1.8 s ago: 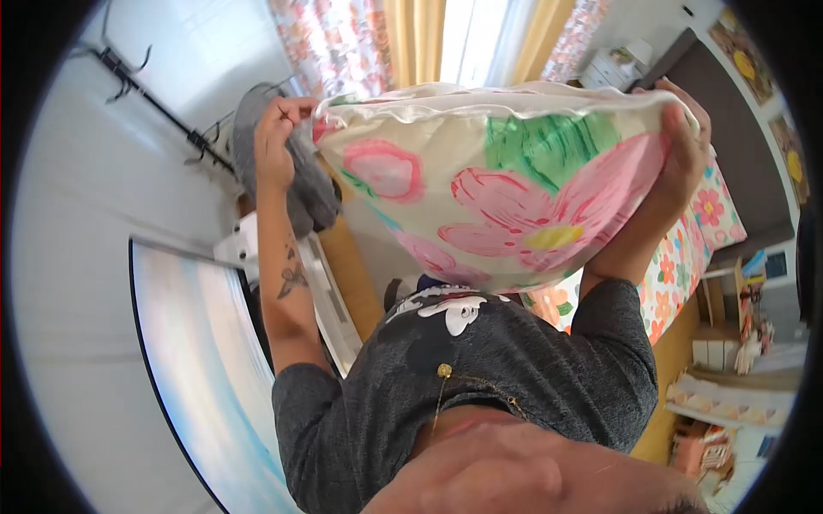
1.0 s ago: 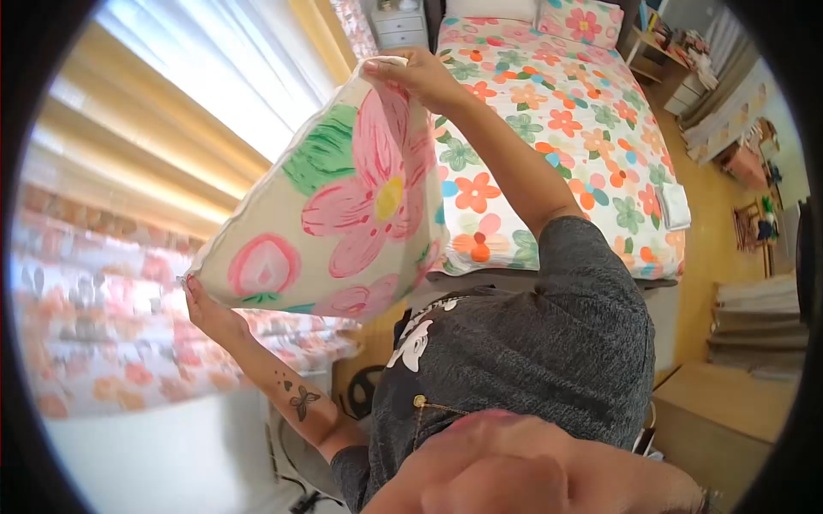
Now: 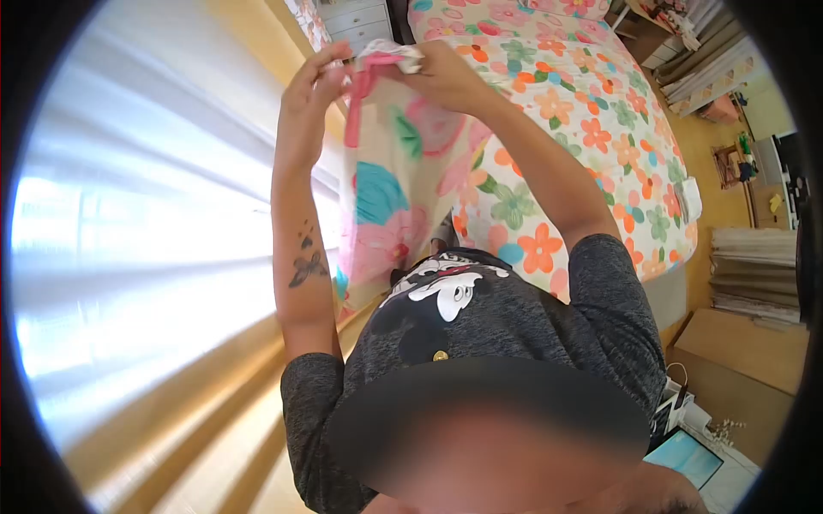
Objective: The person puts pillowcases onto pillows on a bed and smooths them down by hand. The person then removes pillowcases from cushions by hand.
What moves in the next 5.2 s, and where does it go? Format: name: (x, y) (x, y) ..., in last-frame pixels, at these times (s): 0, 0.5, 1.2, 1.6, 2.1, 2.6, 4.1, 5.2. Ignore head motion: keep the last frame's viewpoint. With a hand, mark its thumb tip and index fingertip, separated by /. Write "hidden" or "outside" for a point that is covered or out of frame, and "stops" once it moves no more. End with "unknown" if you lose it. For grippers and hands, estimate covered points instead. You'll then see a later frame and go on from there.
cream pillow with pink flowers: (399, 167) outside outside outside outside outside outside outside
left hand: (351, 67)/(347, 52) (374, 81)/(367, 57) outside outside outside outside outside outside
right hand: (378, 68)/(399, 68) outside outside outside outside outside (535, 12)/(537, 14) (536, 12)/(537, 12)

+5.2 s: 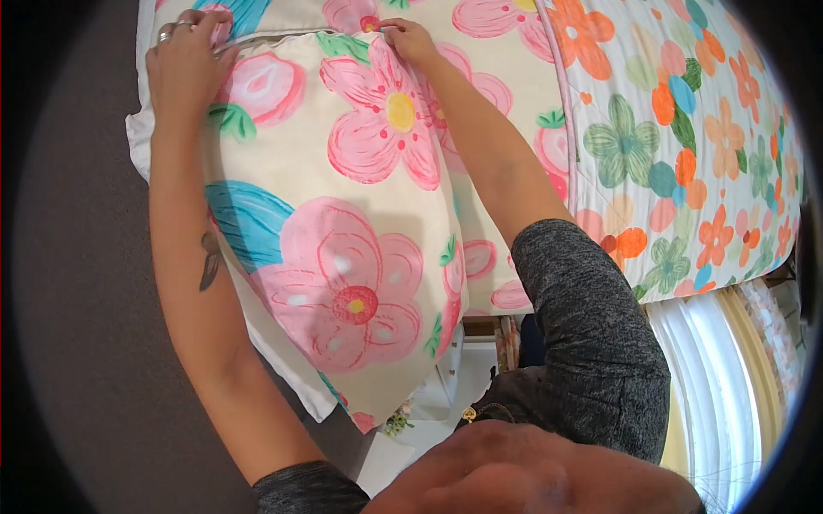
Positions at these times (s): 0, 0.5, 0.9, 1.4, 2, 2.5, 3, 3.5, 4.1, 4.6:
left hand: (222, 30)/(213, 13) (212, 56)/(203, 58) (265, 37)/(272, 20) (231, 27)/(220, 29) (175, 81)/(163, 91) (143, 145)/(137, 133) (296, 118)/(292, 93) (153, 188)/(149, 178) (283, 110)/(280, 100) (183, 294)/(186, 294)
right hand: (385, 28)/(378, 24) (377, 30)/(375, 25) (375, 28)/(361, 17) (387, 26)/(375, 22) (372, 35)/(375, 30) (474, 109)/(468, 108) (496, 172)/(489, 170) (501, 168)/(493, 166) (444, 141)/(440, 131) (501, 160)/(496, 153)

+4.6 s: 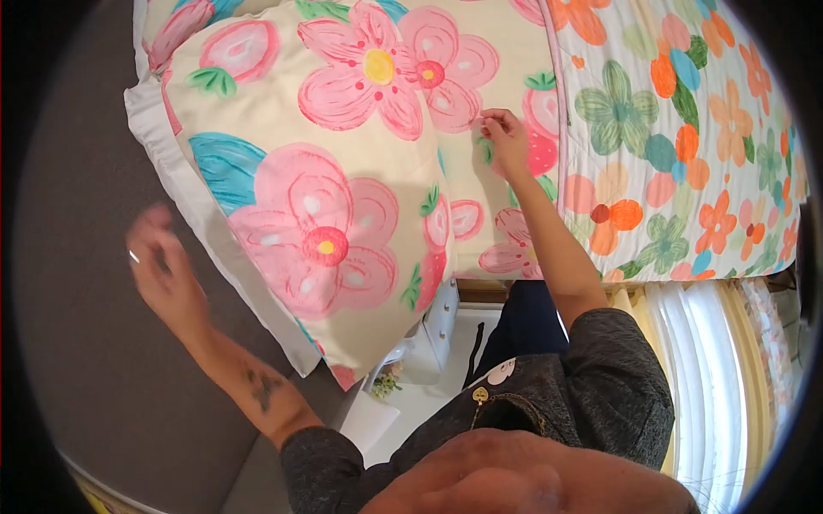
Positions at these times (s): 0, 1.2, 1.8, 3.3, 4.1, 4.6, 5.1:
left hand: (167, 228)/(169, 229) (360, 382)/(363, 381) (410, 375)/(407, 374) (787, 293)/(785, 289) (798, 259)/(794, 259) unknown
right hand: (487, 117)/(483, 111) (476, 257)/(472, 244) (495, 346)/(487, 338) unknown

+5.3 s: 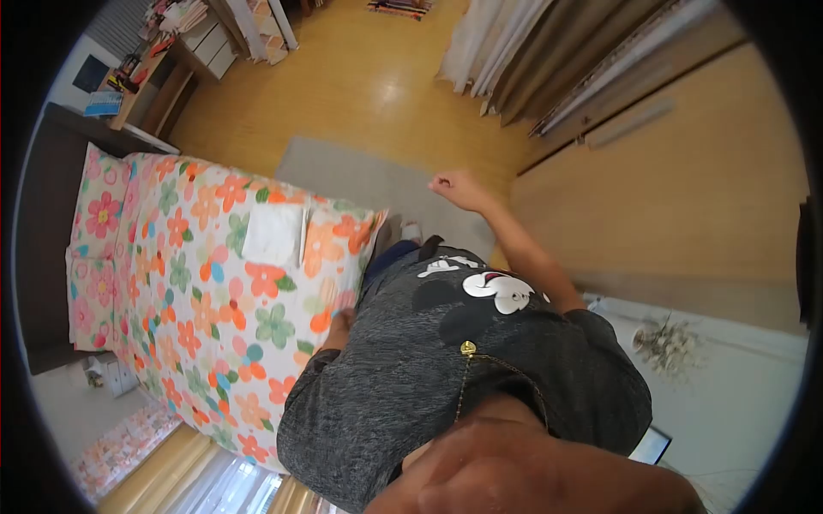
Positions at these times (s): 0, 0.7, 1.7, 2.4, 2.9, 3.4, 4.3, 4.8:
orange leaf-print cushion cover: hidden hidden outside outside outside outside (119, 100) (86, 166)
orange leaf-print cushion: hidden hidden outside outside outside outside (121, 139) (80, 163)
left hand: (355, 291)/(358, 301) (341, 112)/(342, 116) outside outside outside (239, 3)/(236, 7) (143, 140)/(151, 153) (85, 223)/(87, 222)
right hand: (435, 185)/(444, 188) (435, 33)/(438, 38) outside outside outside outside (117, 83)/(115, 88) (86, 114)/(83, 132)

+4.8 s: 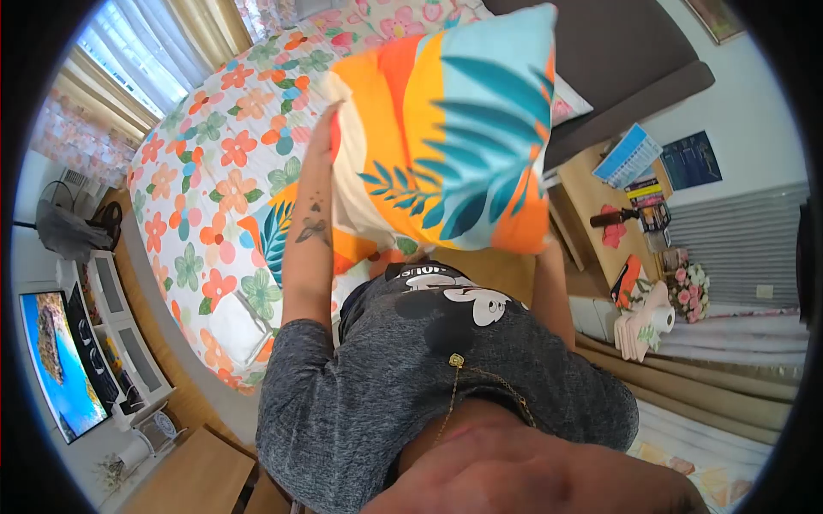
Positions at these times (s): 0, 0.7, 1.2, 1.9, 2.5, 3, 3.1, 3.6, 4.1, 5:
orange leaf-print cushion cover: (444, 135) (385, 127) (365, 123) (388, 106) (361, 215) (337, 239) (345, 230) (349, 221) (330, 232) (298, 244)
white cushion insert: hidden hidden hidden hidden hidden hidden hidden hidden (329, 223) (324, 206)
left hand: (334, 98)/(348, 95) (327, 120)/(326, 106) (246, 183)/(206, 194) (323, 186)/(320, 177) (342, 175)/(351, 175) (345, 220)/(341, 222) (338, 226)/(333, 226) (263, 249)/(269, 249) (275, 229)/(260, 204) (281, 219)/(267, 205)
right hand: (569, 187)/(530, 159) (453, 128)/(419, 77) (448, 55)/(427, 47) (438, 65)/(419, 60) (402, 194)/(395, 181) (380, 212)/(386, 211) (398, 207)/(402, 206) (436, 202)/(438, 202) (379, 211)/(377, 209) (319, 167)/(312, 164)

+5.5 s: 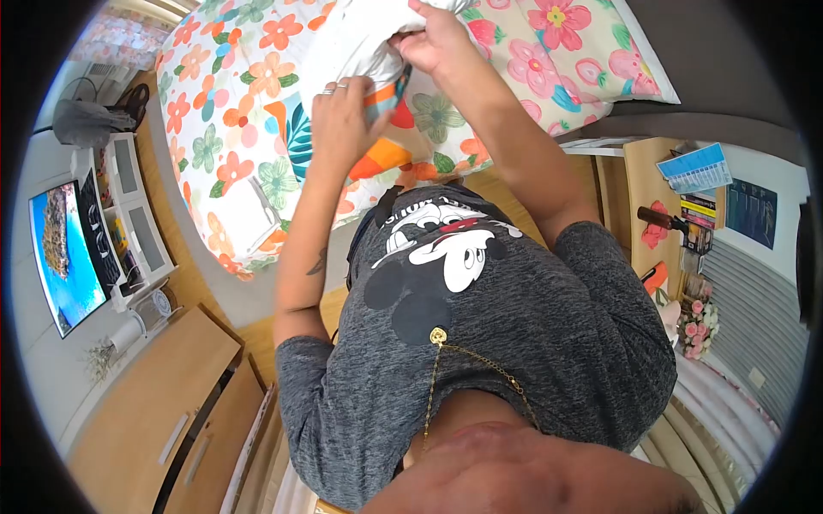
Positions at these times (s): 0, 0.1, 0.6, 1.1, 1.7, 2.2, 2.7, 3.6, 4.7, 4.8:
orange leaf-print cushion cover: (383, 93) (391, 83) (350, 116) (338, 55) (368, 151) (371, 141) (429, 114) (388, 115) stops
white cushion insert: (360, 39) (344, 48) (429, 86) (422, 108) (510, 72) (491, 71) stops
left hand: (398, 104)/(370, 85) (383, 109)/(364, 101) (349, 127)/(339, 111) (322, 53)/(327, 41) (325, 152)/(315, 149) (342, 125)/(344, 124) (452, 155)/(453, 131) (368, 97)/(382, 78) (316, 130)/(306, 109) (341, 122)/(331, 97)
right hand: outside outside outside (462, 145)/(449, 103) (619, 77)/(614, 69) (428, 178)/(426, 161) (417, 134)/(419, 115) (417, 126)/(412, 106) (454, 88)/(446, 77) (431, 112)/(420, 100)

